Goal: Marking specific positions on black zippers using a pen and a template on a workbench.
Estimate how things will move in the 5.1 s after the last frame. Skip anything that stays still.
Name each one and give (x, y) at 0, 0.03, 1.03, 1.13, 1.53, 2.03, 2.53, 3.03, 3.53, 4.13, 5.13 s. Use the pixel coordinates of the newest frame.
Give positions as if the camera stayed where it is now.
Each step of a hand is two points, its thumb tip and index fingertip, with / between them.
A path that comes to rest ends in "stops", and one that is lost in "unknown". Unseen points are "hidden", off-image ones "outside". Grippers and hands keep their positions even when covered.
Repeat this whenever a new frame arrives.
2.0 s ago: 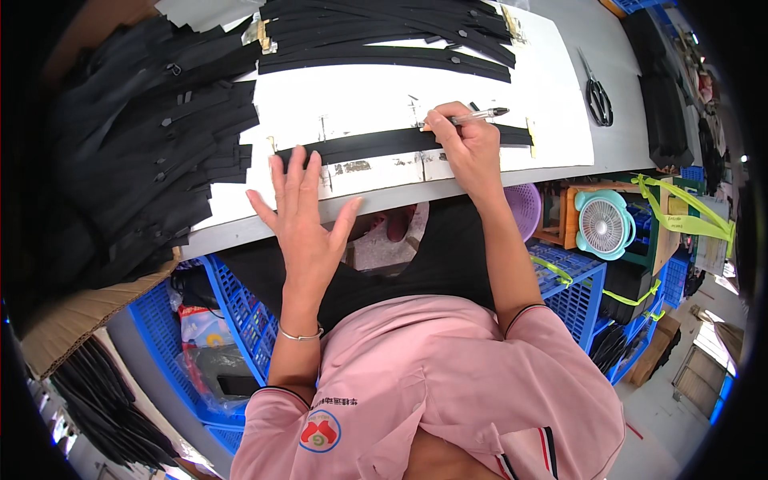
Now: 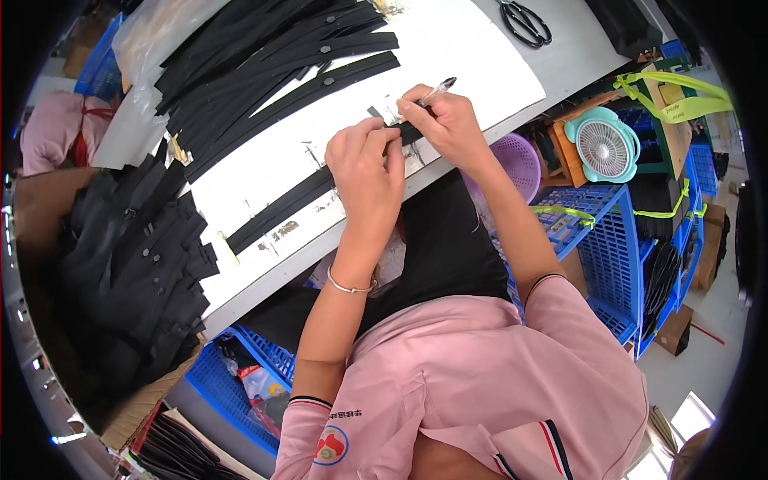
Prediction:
clear pen with black end: (426, 100) (425, 99) (404, 105) (448, 97) (477, 88) (464, 87) (427, 174) (452, 176) (464, 162) (467, 151) (287, 190)
black zipper: (337, 175) (338, 174) (326, 173) (330, 171) (300, 101) stops
black zipper: hidden hidden hidden hidden hidden hidden (300, 188) (332, 178) (327, 170) (325, 178) (322, 182)
left hand: (399, 146)/(397, 136) (398, 144)/(396, 137) (394, 149)/(390, 133) (403, 161)/(395, 133) (367, 95)/(352, 74) (165, 197)/(156, 195) (377, 155)/(372, 144) (342, 209)/(329, 184) (308, 238)/(264, 214) (314, 246)/(273, 222) (318, 243)/(264, 225)
right hand: (403, 104)/(404, 111) (402, 104)/(403, 111) (401, 121)/(403, 124) (419, 111)/(418, 118) (436, 95)/(430, 102) (432, 93)/(425, 98) (402, 153)/(395, 128) (426, 161)/(414, 125) (434, 148)/(427, 115) (428, 130)/(416, 105) (266, 207)/(269, 201)

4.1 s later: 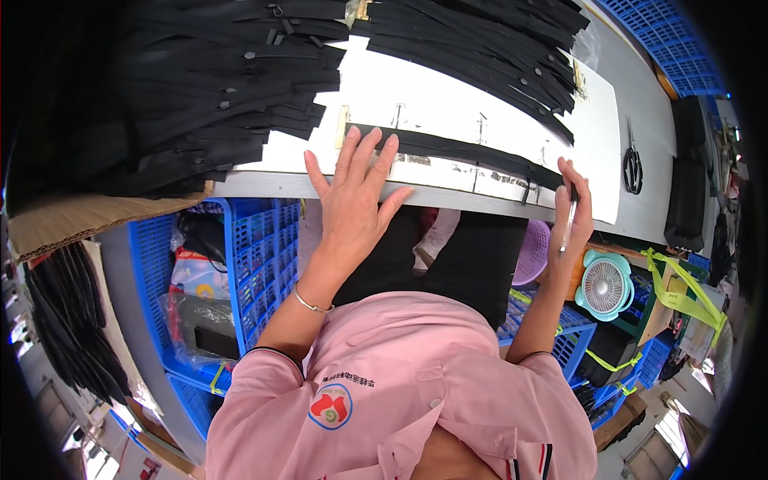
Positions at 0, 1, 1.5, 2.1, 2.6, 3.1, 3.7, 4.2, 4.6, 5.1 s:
clear pen with black end: (569, 220) (437, 132) (426, 138) (523, 146) (508, 146) (502, 149) (580, 164) (562, 161) (562, 166) (572, 176)
left hand: (406, 191)/(395, 143) (411, 192)/(387, 139) (409, 191)/(387, 139) (401, 189)/(380, 138) (448, 181)/(444, 144) (462, 162)/(463, 156) (459, 162)/(459, 154) (524, 174)/(527, 166) (522, 173)/(526, 167) (520, 173)/(532, 132)
right hand: (558, 187)/(562, 165) (407, 127)/(407, 125) (401, 143)/(402, 139) (495, 137)/(488, 140) (484, 138)/(483, 139) (480, 149)/(476, 150) (558, 154)/(548, 155) (545, 154)/(540, 154) (545, 158)/(539, 159) (549, 169)/(542, 171)

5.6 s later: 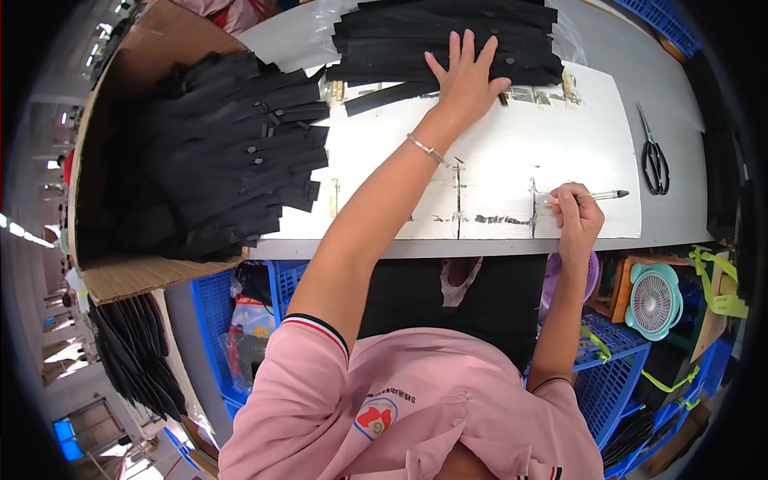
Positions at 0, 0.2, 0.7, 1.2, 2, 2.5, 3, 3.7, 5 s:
clear pen with black end: (590, 197) (592, 198) (584, 188) (569, 202) (557, 252) (557, 250) (422, 187) (419, 194) (495, 191)
black zipper: (439, 83) (454, 99) stops
black zipper: hidden hidden hidden (356, 155) (458, 198) (458, 200) (468, 200) (470, 201) (460, 201)
pile of black zippers: (446, 41) (455, 68) stops
left hand: (507, 86)/(491, 43) (476, 129)/(467, 86) (285, 142)/(283, 137) (451, 154)/(446, 151) (429, 223)/(429, 195) (395, 234)/(381, 197) (404, 234)/(377, 195) (404, 234)/(377, 196) (463, 255)/(452, 210)
right hand: (561, 190)/(554, 192) (565, 190)/(557, 190) (558, 181)/(551, 182) (554, 181)/(557, 165) (558, 225)/(568, 208) (545, 209)/(549, 191) (395, 187)/(395, 184) (392, 199)/(395, 201) (470, 184)/(471, 184)

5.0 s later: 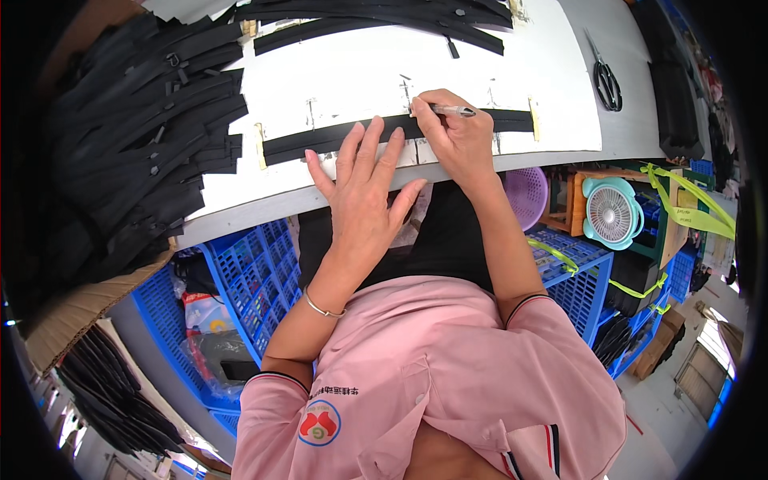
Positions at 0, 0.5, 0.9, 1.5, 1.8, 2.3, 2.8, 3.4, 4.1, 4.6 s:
clear pen with black end: (445, 109) (443, 118) (553, 108) (515, 106) (528, 114) (517, 110) (566, 120) (559, 117) (499, 180) (532, 166)
black zipper: (403, 127) (402, 126) (398, 126) (389, 130) (390, 130) (389, 129) (391, 52) stops
left hand: (420, 185)/(399, 137) (414, 182)/(398, 136) (409, 184)/(394, 139) (480, 128)/(479, 115) (479, 129)/(478, 118) (479, 134)/(480, 114) (461, 88)/(451, 51) (189, 146)/(186, 133) (422, 165)/(415, 116) (351, 181)/(316, 136)
right hand: (416, 104)/(416, 105) (420, 117)/(419, 122) (511, 97)/(496, 101) (497, 99)/(489, 103) (499, 105)/(491, 110) (499, 112)/(495, 117) (537, 103)/(522, 101) (525, 98)/(514, 97) (477, 152)/(499, 114) (514, 140)/(528, 113)

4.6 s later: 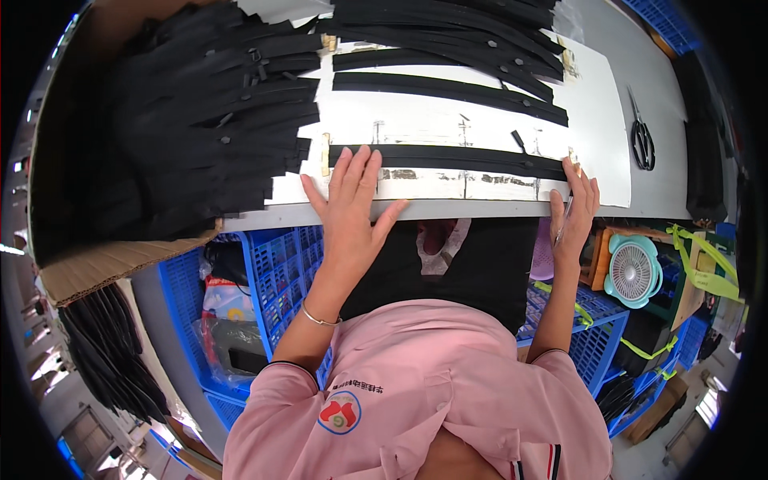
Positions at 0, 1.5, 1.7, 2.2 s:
clear pen with black end: (564, 216) (422, 151) (413, 153) (511, 147)
right hand: (551, 189)/(567, 165) (391, 155)/(390, 152) (390, 158)/(389, 160) (479, 137)/(475, 141)

